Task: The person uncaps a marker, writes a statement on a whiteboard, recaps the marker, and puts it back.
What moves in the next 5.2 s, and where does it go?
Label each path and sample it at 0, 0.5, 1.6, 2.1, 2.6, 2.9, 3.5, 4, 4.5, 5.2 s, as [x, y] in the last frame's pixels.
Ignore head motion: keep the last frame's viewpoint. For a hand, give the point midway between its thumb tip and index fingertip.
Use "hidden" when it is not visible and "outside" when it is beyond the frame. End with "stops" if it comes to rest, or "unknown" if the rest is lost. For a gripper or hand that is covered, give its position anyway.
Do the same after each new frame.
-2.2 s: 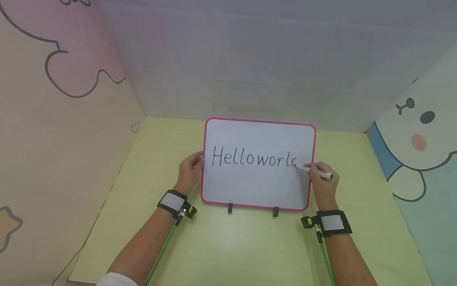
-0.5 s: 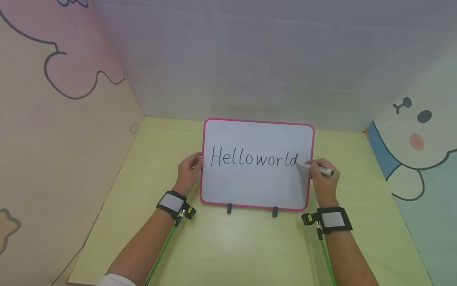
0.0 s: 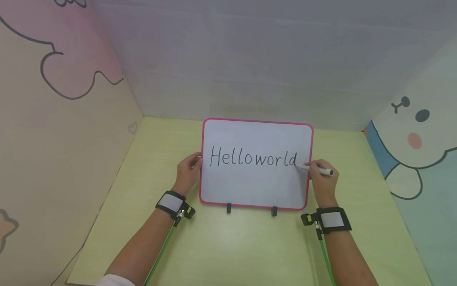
white whiteboard marker: [316, 169] [317, 169] [324, 167] [322, 164] [322, 167] [322, 168] [326, 170] [324, 174] [323, 173] [333, 174]
right hand: [309, 164] [310, 165] [318, 161] [316, 157] [316, 163] [316, 163] [319, 164] [318, 166] [316, 166] [327, 167]

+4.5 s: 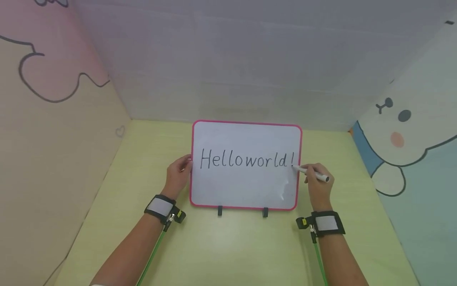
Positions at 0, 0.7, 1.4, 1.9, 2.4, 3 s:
white whiteboard marker: [311, 173] [322, 175] [327, 182] [329, 184] [333, 186] [327, 178]
black marker cap: hidden hidden [171, 198] [172, 196] [173, 195] [179, 169]
left hand: [191, 158] [191, 158] [176, 179] [171, 197] [169, 198] [175, 170]
right hand: [305, 167] [316, 167] [321, 176] [324, 178] stops

